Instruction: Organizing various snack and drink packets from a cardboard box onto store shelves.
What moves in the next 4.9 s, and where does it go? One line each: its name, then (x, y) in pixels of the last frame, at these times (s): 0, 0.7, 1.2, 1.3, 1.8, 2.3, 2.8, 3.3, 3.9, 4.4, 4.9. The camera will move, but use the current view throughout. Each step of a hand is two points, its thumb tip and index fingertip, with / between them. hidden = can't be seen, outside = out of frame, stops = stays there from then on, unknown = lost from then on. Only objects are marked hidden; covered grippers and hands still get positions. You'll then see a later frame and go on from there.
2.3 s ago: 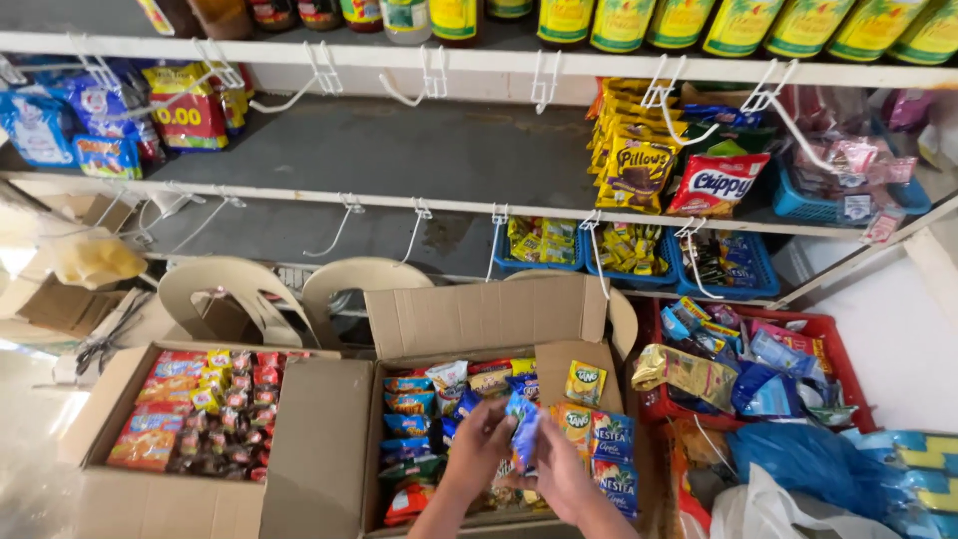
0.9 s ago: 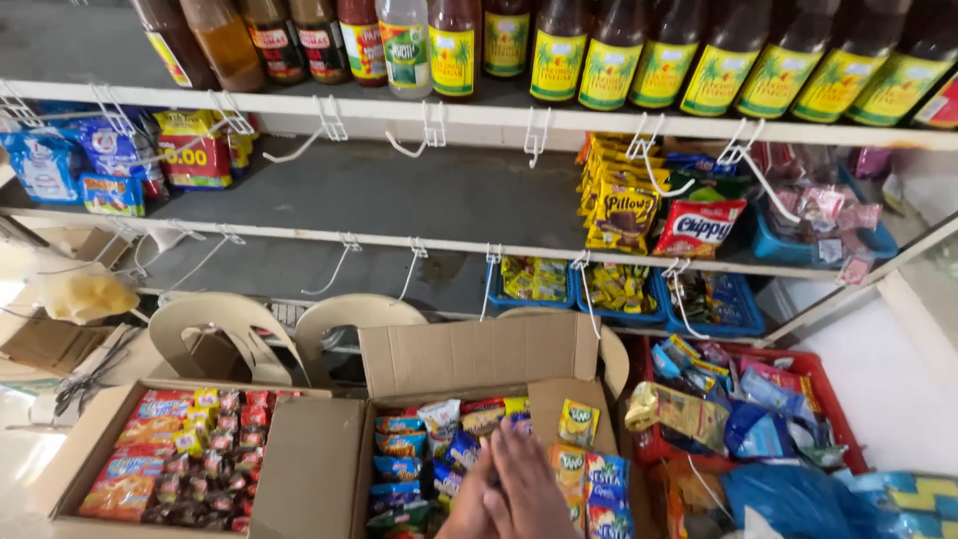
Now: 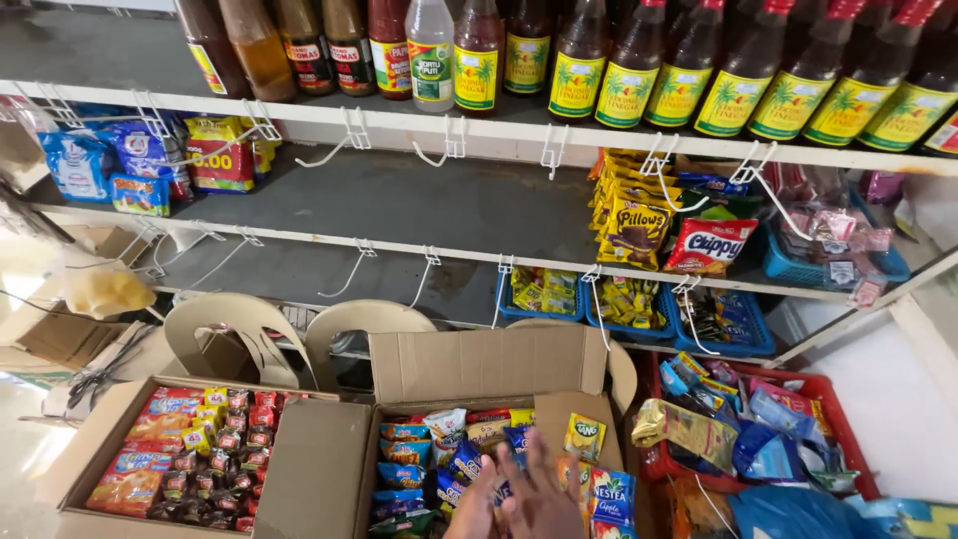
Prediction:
blue Nestea apple sachet: (516, 446) (531, 498) (532, 490) (531, 493) (535, 501) (563, 481) (543, 501) (552, 497) (585, 426) (721, 356) (772, 311)
left hand: (484, 451)/(516, 445) (518, 460)/(513, 484) (509, 462)/(504, 480) (506, 461)/(500, 480) (532, 473)/(504, 470) (467, 463)/(463, 438) (548, 499)/(544, 468) (486, 466)/(488, 472) (567, 421)/(563, 427) (697, 365)/(693, 365) (760, 343)/(754, 328)
right hand: (505, 496)/(516, 441) (552, 473)/(527, 472) (558, 470)/(537, 471) (558, 467)/(537, 468) (556, 471)/(535, 476) (592, 461)/(575, 465) (554, 474)/(533, 477) (579, 474)/(562, 475) (592, 440)/(600, 412) (719, 379)/(733, 360) (768, 333)/(779, 317)

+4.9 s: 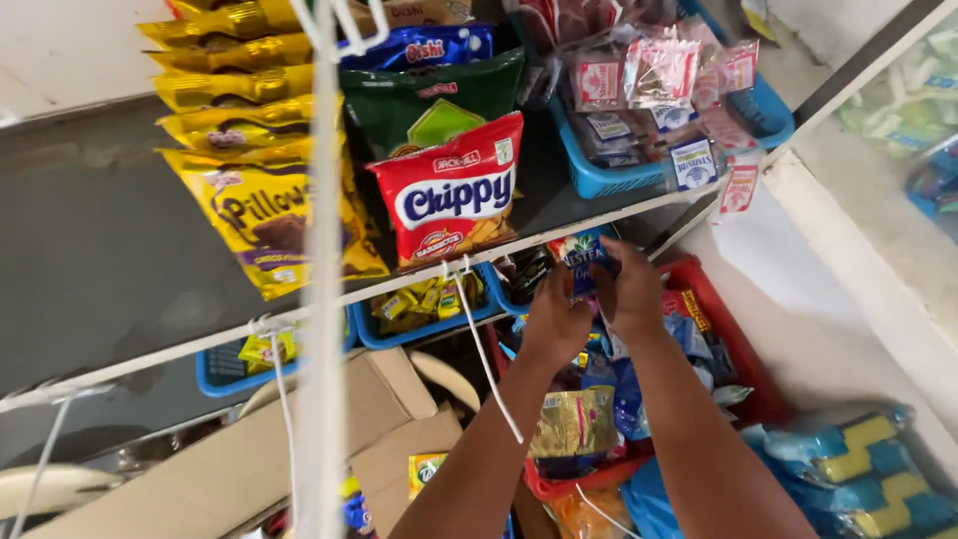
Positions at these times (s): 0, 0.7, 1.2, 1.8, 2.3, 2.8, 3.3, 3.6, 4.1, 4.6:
blue Nestea apple sachet: (585, 260) (583, 256) (554, 263) stops
blue Nestea apple sachet: (506, 529) (506, 529) (506, 529) outside outside outside outside outside outside outside
left hand: (586, 299)/(574, 271) (570, 340)/(575, 304) outside outside outside outside outside outside outside outside
right hand: (595, 268)/(603, 239) (595, 258)/(597, 244) (523, 480)/(528, 474) outside outside outside outside outside outside outside

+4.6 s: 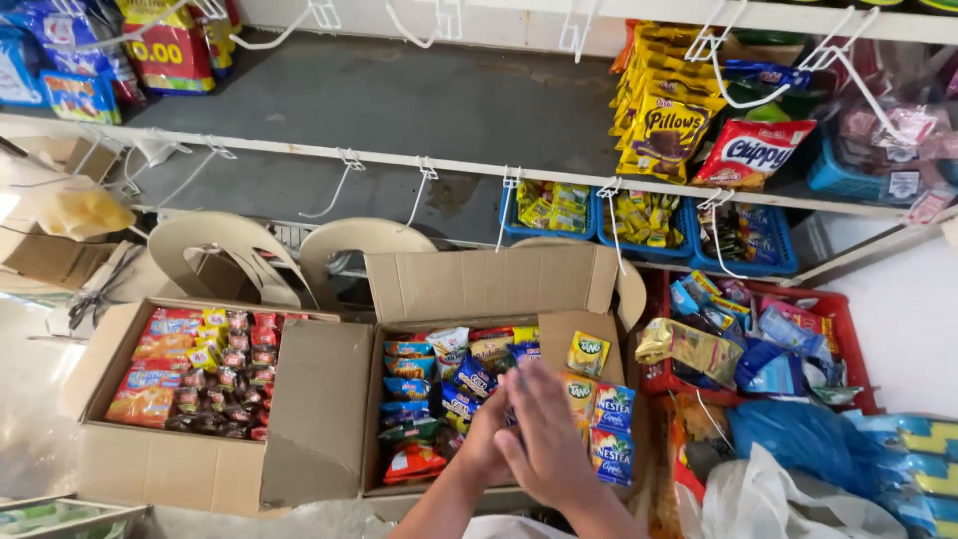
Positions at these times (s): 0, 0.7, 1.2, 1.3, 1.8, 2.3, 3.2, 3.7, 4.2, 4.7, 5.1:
blue Nestea apple sachet: (533, 401) (520, 401) (560, 413) (557, 404) (552, 417) (554, 421) (633, 349) (752, 279) (765, 244) (773, 235) (768, 235)
left hand: (503, 377)/(541, 375) (489, 367)/(533, 363) (556, 419)/(547, 362) (569, 448)/(571, 388) (515, 384)/(505, 350) (546, 425)/(531, 373) (624, 352)/(618, 342) (736, 286)/(741, 266) (770, 250)/(764, 221) (770, 247)/(778, 222) (770, 268)/(778, 257)
right hand: (501, 433)/(516, 374) (580, 390)/(597, 367) (577, 387)/(547, 384) (580, 382)/(543, 376) (588, 393)/(550, 386) (589, 399)/(552, 386) (651, 368)/(657, 355) (753, 302)/(773, 281) (784, 236)/(783, 227) (792, 228)/(797, 219) (776, 233)/(780, 224)

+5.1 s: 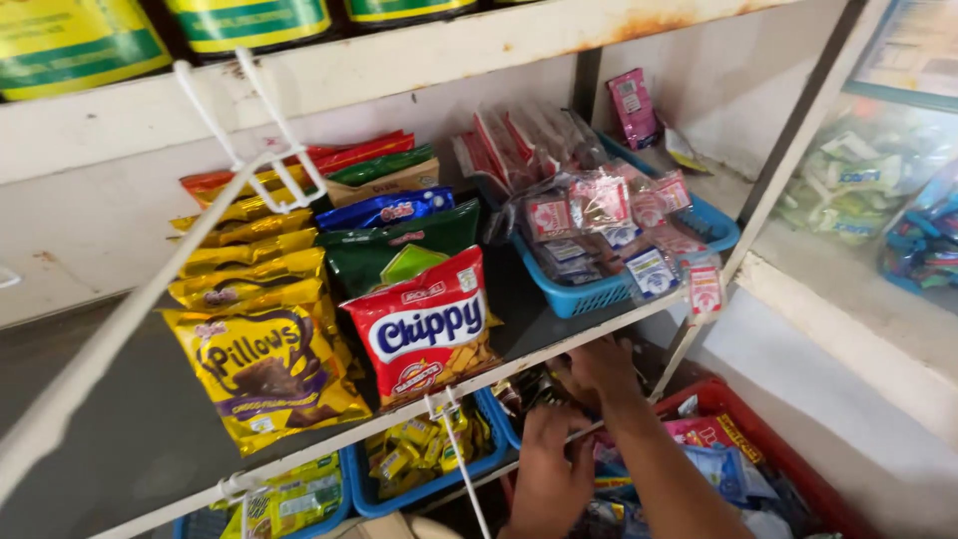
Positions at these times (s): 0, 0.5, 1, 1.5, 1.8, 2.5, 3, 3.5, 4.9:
blue Nestea apple sachet: (552, 385) (531, 404) (507, 426) stops
left hand: (584, 441)/(582, 422) (439, 509)/(438, 486) outside/(393, 538) outside outside outside outside outside outside
right hand: (574, 352)/(571, 337) (528, 479)/(538, 439) (507, 484)/(519, 441) outside/(378, 537) (386, 534)/(389, 526) outside outside outside outside

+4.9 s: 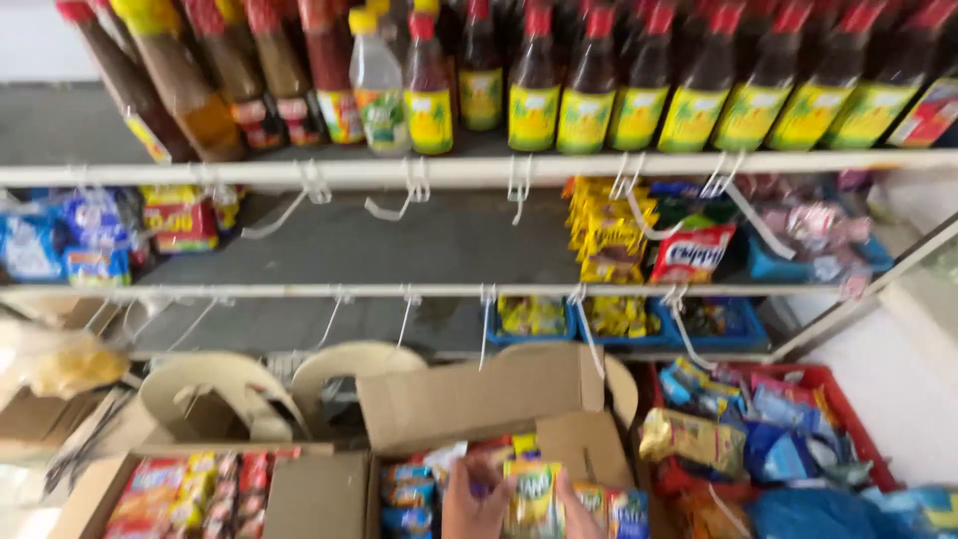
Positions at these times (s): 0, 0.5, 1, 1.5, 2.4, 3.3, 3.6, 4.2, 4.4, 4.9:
yellow Tang sachet: (533, 497) (519, 511) (520, 509) (520, 507) (499, 517) outside outside (585, 507) stops
left hand: (506, 484)/(490, 469) outside/(518, 482) (527, 521)/(521, 480) (458, 483)/(461, 479) (467, 502)/(517, 485) (544, 531)/(537, 530) outside/(564, 530) (583, 534)/(577, 516) outside outside
right hand: (568, 471)/(523, 466) (546, 477)/(510, 467) (549, 479)/(513, 481) (560, 480)/(546, 485) (515, 536)/(517, 475) outside outside outside outside outside

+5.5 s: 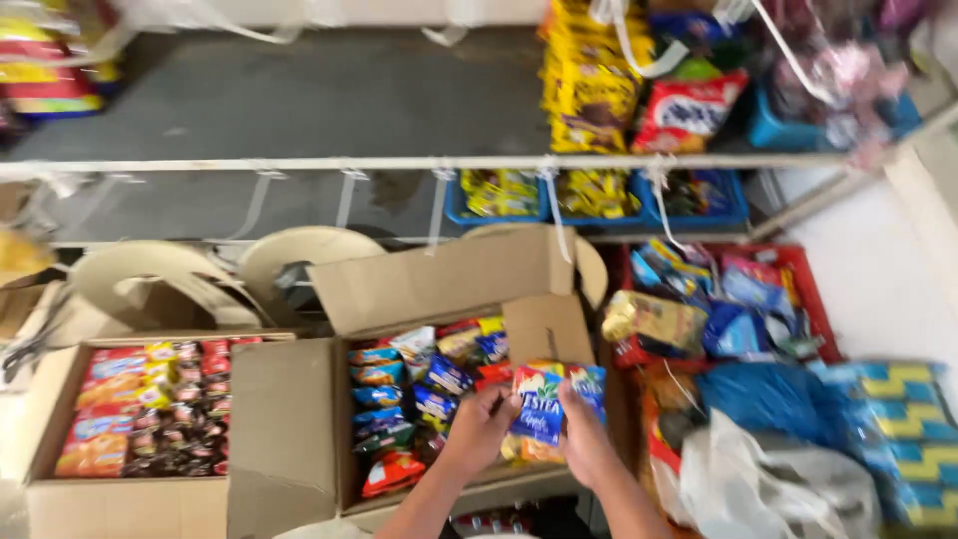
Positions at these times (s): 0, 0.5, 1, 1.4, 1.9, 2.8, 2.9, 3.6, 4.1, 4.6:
blue Nestea apple sachet: (537, 403) (456, 423) (452, 415) (460, 413) (467, 410) hidden hidden (475, 429) stops
left hand: (518, 399)/(516, 410) (435, 428)/(429, 402) (451, 426)/(437, 377) (407, 405)/(386, 372) (462, 430)/(443, 386) (432, 409)/(465, 395) (431, 409)/(458, 394) (459, 413)/(464, 413) (397, 407)/(404, 430) (403, 415)/(375, 390)
right hand: (565, 387)/(542, 387) (480, 385)/(455, 388) (475, 383)/(454, 378) (488, 381)/(462, 387) (497, 377)/(465, 380) (419, 461)/(420, 399) (428, 457)/(427, 399) (489, 388)/(469, 390) (491, 391)/(469, 398) (498, 387)/(477, 395)

